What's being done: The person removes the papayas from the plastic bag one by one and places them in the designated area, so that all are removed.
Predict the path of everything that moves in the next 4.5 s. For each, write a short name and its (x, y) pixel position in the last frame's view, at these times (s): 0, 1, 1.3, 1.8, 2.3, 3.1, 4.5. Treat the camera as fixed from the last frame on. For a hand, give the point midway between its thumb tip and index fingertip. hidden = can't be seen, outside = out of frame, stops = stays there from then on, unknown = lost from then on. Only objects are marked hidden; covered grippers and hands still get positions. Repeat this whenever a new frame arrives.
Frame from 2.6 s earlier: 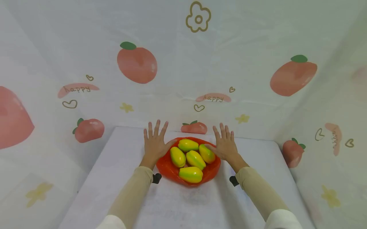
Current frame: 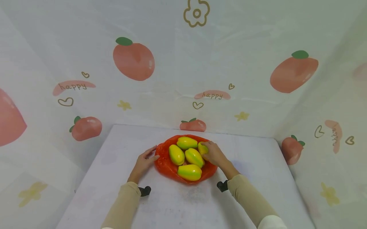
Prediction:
yellow-green papaya: (205, 150) (205, 150) (204, 149) (203, 147) (206, 142) (221, 140) (232, 143)
right hand: (200, 151) (200, 154) (200, 153) (200, 150) (204, 144) (220, 142) (232, 145)

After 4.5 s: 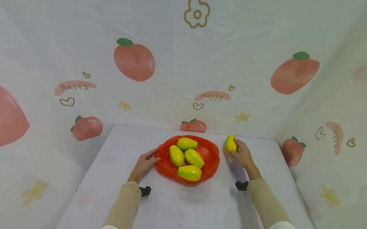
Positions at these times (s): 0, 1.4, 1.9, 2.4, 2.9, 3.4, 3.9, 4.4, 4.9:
right hand: (232, 146) (231, 145) (230, 144) (227, 143) (225, 144) (218, 146) (208, 149) (200, 152) (194, 155)

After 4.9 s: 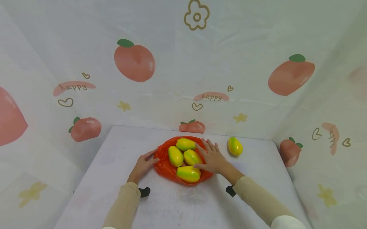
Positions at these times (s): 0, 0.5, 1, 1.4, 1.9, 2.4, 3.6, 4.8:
yellow-green papaya: (193, 158) (193, 158) (193, 158) (191, 158) (191, 158) (191, 158) (191, 154) (203, 149)
right hand: (193, 155) (187, 158) (185, 157) (185, 156) (186, 158) (187, 158) (187, 153) (201, 146)

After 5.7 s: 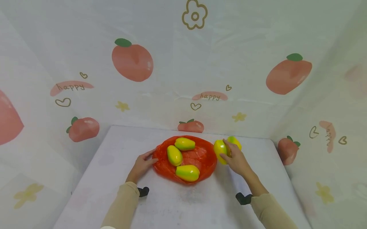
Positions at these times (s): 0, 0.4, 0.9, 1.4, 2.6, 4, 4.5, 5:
yellow-green papaya: (221, 152) (227, 154) (230, 159) stops
right hand: (221, 148) (227, 151) (230, 156) (230, 158) (229, 158) (220, 151) (211, 155) (201, 161)

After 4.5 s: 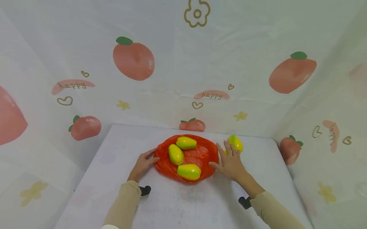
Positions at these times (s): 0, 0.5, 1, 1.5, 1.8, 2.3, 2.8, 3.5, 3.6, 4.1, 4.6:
yellow-green papaya: (189, 172) (189, 172) (189, 172) (189, 172) (189, 172) (189, 172) (188, 172) (188, 171) (188, 171) (188, 167) (191, 161)
right hand: (212, 154) (202, 160) (195, 164) (188, 166) (187, 169) (185, 171) (184, 174) (184, 174) (185, 173) (186, 169) (189, 163)

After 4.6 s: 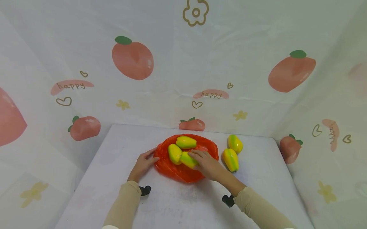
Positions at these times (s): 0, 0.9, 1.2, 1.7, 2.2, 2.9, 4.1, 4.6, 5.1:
yellow-green papaya: (190, 160) (204, 150) (209, 149) (219, 147) (228, 147) (240, 150) (246, 163) stops
right hand: (189, 163) (203, 152) (209, 150) (220, 148) (230, 149) (242, 152) (249, 163) stops

